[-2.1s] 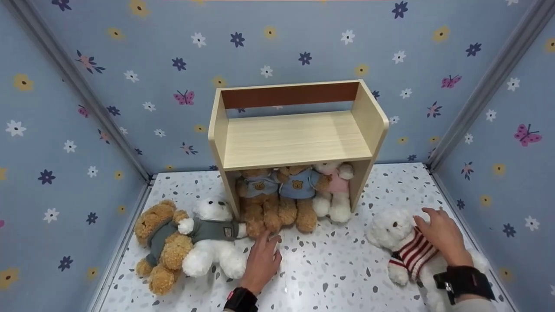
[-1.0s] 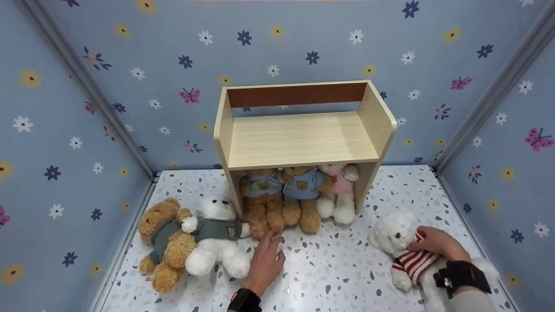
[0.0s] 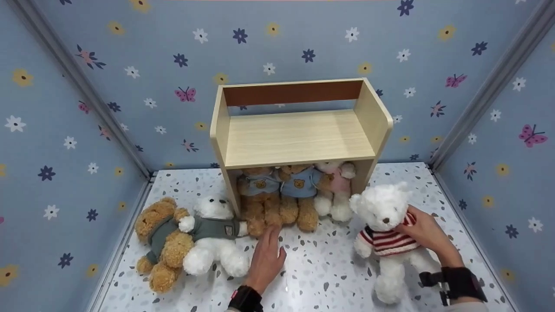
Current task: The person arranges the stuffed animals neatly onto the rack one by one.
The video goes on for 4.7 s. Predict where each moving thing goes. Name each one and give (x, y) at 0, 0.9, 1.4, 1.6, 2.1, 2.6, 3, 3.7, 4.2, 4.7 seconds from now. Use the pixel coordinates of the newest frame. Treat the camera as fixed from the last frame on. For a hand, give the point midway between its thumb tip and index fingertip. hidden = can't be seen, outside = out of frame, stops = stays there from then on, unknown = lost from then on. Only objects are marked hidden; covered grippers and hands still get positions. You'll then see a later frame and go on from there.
white teddy bear in red striped sweater: (391, 240) (349, 239) (335, 226) (328, 225) (322, 223) (316, 218) (319, 215) (326, 207) (326, 195) (336, 158)
left hand: (275, 231) (303, 227) (318, 233) (314, 226) (306, 225) (302, 223) (303, 221) (305, 217) (307, 212) (287, 196)
right hand: (388, 211) (353, 209) (341, 201) (334, 202) (329, 211) (328, 211) (324, 209) (329, 208) (337, 194) (349, 158)

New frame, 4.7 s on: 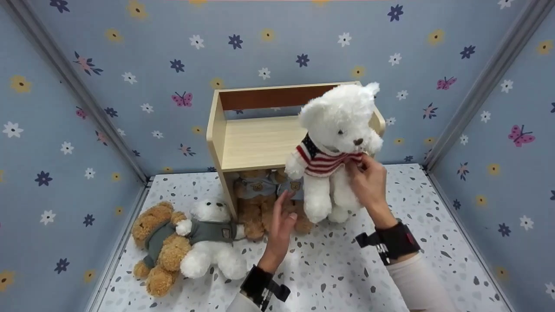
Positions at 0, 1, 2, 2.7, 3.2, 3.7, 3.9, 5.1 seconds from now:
white teddy bear in red striped sweater: (330, 159) (329, 110) stops
left hand: (283, 198) (275, 206) (272, 213) (276, 216) (269, 215) (256, 209) (250, 208) (195, 209)
right hand: (343, 159) (340, 114) (341, 110) (337, 138) (335, 146) (352, 167) (357, 171) (364, 184)

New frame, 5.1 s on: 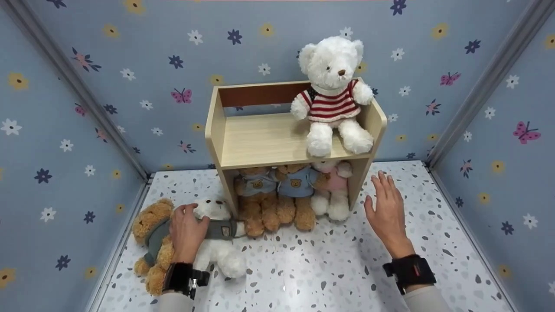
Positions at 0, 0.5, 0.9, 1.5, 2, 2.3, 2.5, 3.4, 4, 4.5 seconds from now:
white teddy bear in green shirt: (214, 233) (214, 233) (214, 235) (214, 236) (215, 242) (216, 245) (218, 246) (272, 238) (291, 235) (295, 228)
left hand: (195, 206) (190, 213) (192, 215) (204, 236) (203, 238) (205, 236) (207, 237) (258, 225) (278, 221) (278, 216)
right hand: (364, 182) (367, 184) (368, 187) (367, 190) (368, 192) (369, 192) (368, 193) (335, 206) (312, 211) (305, 218)

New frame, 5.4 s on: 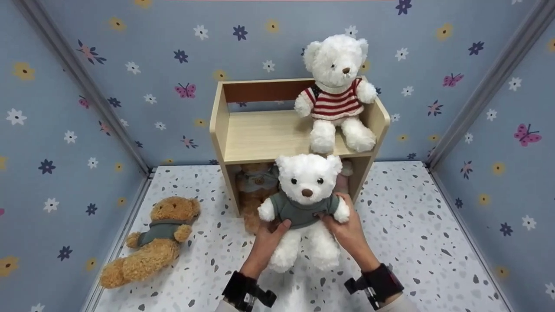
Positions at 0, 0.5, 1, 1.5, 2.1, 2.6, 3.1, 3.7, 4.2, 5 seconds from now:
white teddy bear in green shirt: (304, 212) (299, 205) (297, 185) (291, 137) (284, 110) (277, 102) (288, 99) stops
left hand: (277, 210) (279, 202) (276, 184) (269, 142) (266, 118) (260, 113) (267, 107) (272, 107) (267, 110) (273, 116)
right hand: (318, 201) (311, 199) (312, 182) (309, 140) (302, 111) (319, 131) (336, 148) (337, 150) (338, 154) (344, 158)

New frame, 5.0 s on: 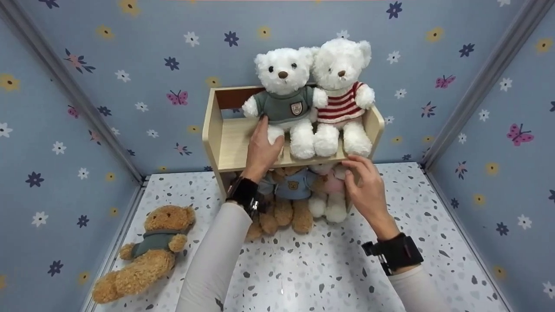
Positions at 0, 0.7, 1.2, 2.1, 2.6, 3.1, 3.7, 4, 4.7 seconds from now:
brown teddy bear in green shirt: (154, 248) (154, 248) (154, 248) (154, 248) (154, 248) (155, 248) (165, 251) (166, 251) (183, 253)
left hand: (267, 122) (258, 137) (250, 163) (173, 191) (137, 207) (141, 233) (144, 237) (146, 238) (167, 234)
right hand: (339, 163) (344, 171) (347, 176) (353, 191) (354, 197) (352, 197) (350, 199) stops

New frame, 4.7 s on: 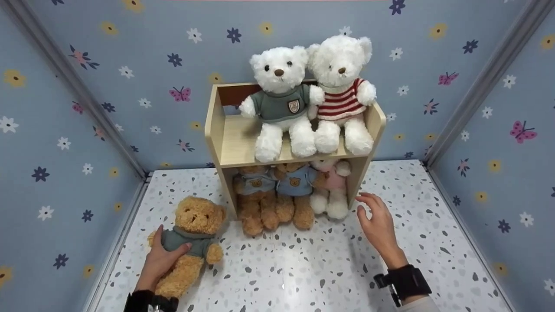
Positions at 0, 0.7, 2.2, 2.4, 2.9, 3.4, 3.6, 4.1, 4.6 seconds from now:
brown teddy bear in green shirt: (186, 246) (246, 244) (285, 228) (279, 228) (268, 200) (241, 143) (240, 124) (236, 97) (241, 101)
left hand: (170, 229) (224, 225) (268, 225) (269, 219) (254, 191) (233, 139) (232, 121) (217, 98) (225, 103)
right hand: (351, 198) (314, 208) (298, 214) (293, 213) (301, 197) (306, 201) stops

